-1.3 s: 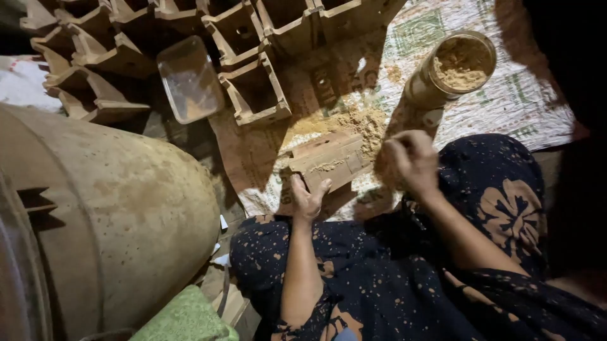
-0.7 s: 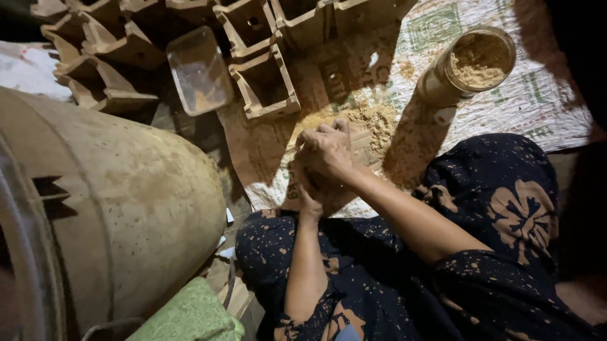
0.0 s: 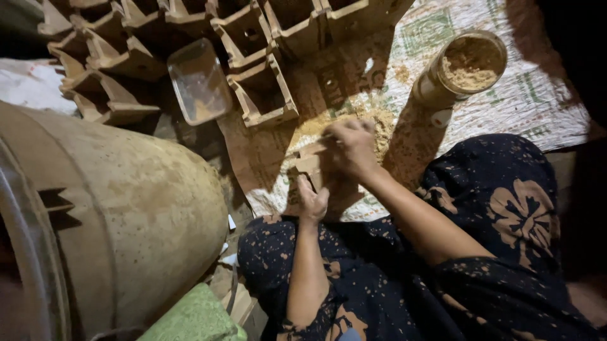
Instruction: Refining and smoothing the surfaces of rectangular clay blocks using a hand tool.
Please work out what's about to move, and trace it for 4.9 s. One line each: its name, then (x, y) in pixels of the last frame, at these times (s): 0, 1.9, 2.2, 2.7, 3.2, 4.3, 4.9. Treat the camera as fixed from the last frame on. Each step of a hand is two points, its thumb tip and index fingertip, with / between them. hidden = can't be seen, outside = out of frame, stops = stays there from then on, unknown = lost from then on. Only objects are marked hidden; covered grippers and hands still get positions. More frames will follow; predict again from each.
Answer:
small white squeeze bottle: (440, 119) (321, 175) (317, 175) (314, 178) (310, 179) (310, 178) (316, 176)
left hand: (325, 191)/(307, 171) (296, 185)/(291, 189) (301, 184)/(296, 185) (328, 183)/(311, 171) (304, 186)/(318, 180) (308, 185)/(318, 186) (309, 183)/(309, 167)
right hand: (325, 139)/(325, 135) (335, 176)/(334, 170) (327, 176)/(326, 172) (326, 178)/(323, 176) (321, 179)/(318, 178) (320, 178)/(316, 180) (326, 176)/(322, 178)

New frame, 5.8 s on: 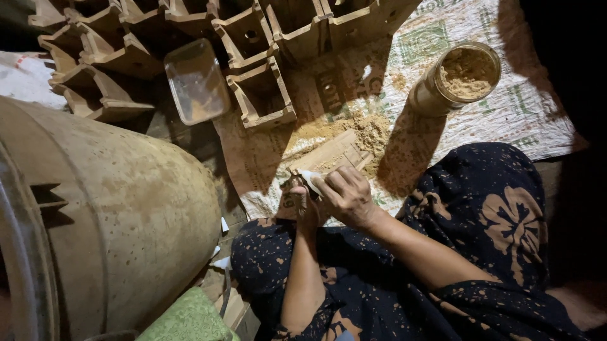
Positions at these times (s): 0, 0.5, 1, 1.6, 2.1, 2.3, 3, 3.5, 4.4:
small white squeeze bottle: (312, 179) (318, 176) (322, 172) (331, 169) (336, 164) (339, 163) (347, 158) (362, 150) (356, 155)
left hand: (308, 189)/(296, 177) (304, 183)/(310, 170) (302, 188)/(303, 183) (299, 184)/(298, 173) (302, 186)/(296, 174) (301, 188)/(296, 175) (300, 187)/(295, 174) (300, 188)/(296, 178) (300, 191)/(298, 182)
right hand: (323, 181)/(318, 180) (324, 182)/(322, 177) (332, 178)/(327, 173) (342, 175)/(336, 169) (345, 170)/(340, 166) (345, 171)/(343, 164) (350, 166)/(350, 159) (367, 150)/(367, 148) (362, 154)/(359, 155)

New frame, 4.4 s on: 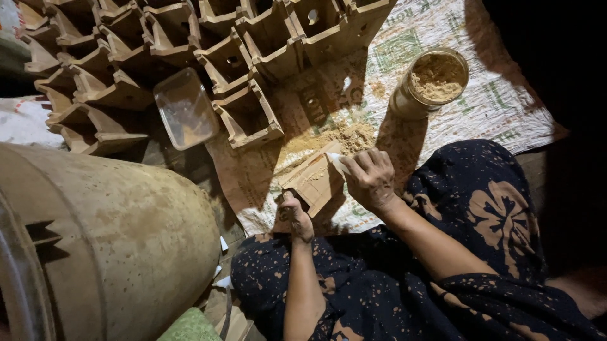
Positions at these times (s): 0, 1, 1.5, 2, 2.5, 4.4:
small white squeeze bottle: (340, 162) (349, 154) (339, 160) (327, 168) (321, 173) (368, 141)
right hand: (346, 161)/(343, 162) (353, 153)/(355, 150) (343, 158)/(346, 156) (331, 168)/(334, 165) (329, 175)/(329, 170) (369, 147)/(376, 139)

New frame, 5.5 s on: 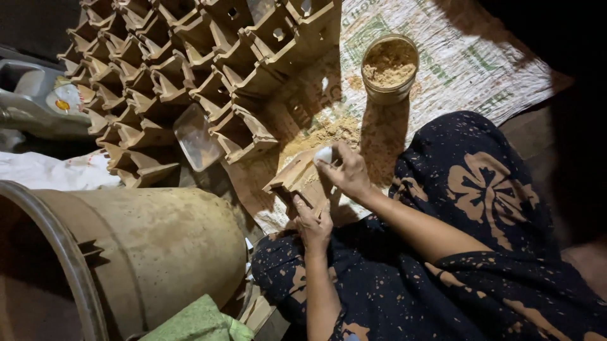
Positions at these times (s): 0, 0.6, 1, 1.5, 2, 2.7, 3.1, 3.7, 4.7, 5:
hollow rectangular tan block: (303, 181) (302, 180) (281, 178) (275, 186) (297, 191) (306, 195) (312, 186) (313, 184) (323, 185) (327, 185)
small white squeeze bottle: (324, 155) (352, 136) (385, 118) (396, 114) (393, 108) stops
left hand: (330, 203)/(299, 198) (327, 202)/(287, 199) (305, 205)/(290, 195) (297, 205)/(263, 202) (272, 213)/(273, 206) (276, 216)/(291, 207) (298, 203)/(296, 204) (304, 207)/(297, 190) (302, 194)/(307, 197) (305, 194)/(309, 199)
right hand: (317, 160)/(327, 147) (355, 142)/(354, 130) (384, 132)/(391, 120) (402, 124)/(409, 109) (400, 129)/(420, 108) (316, 181)/(324, 178) (330, 157)/(330, 149) (398, 60)/(408, 59) (330, 170)/(330, 165) (321, 178)/(320, 165)

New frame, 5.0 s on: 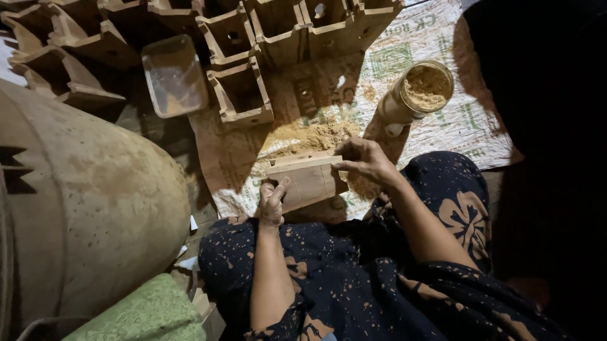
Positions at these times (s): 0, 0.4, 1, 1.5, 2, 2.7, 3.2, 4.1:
right hand: (330, 169)/(332, 155) (334, 167)/(335, 154) (335, 166)/(334, 151) (334, 160)/(334, 147) (390, 109)/(387, 108) (409, 98)/(427, 96) (346, 163)/(343, 155) (334, 163)/(333, 153)

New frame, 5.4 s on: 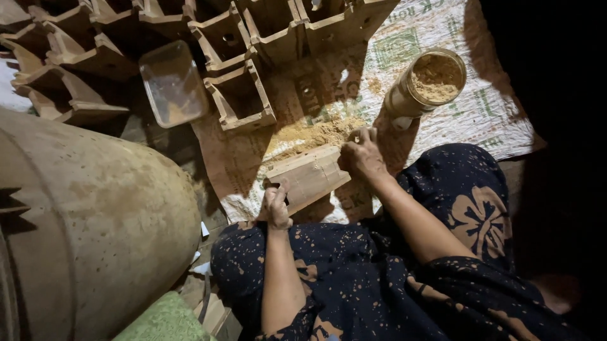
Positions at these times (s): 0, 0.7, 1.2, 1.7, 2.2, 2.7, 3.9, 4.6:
hollow rectangular tan block: (308, 178) (304, 177) (307, 176) (306, 177) (309, 176) (308, 175) (296, 169) (308, 170)
left hand: (283, 183)/(275, 197) (308, 186)/(289, 186) (303, 188)/(289, 191) (304, 184)/(283, 188) (294, 188)/(289, 198) (297, 193)/(294, 193) (290, 180)/(273, 190) (307, 189)/(295, 188)
right hand: (350, 149)/(347, 147) (319, 160)/(313, 156) (304, 184)/(306, 162) (311, 180)/(314, 158) (299, 188)/(300, 163) (300, 188)/(297, 168) (348, 138)/(346, 134) (353, 133)/(357, 136)

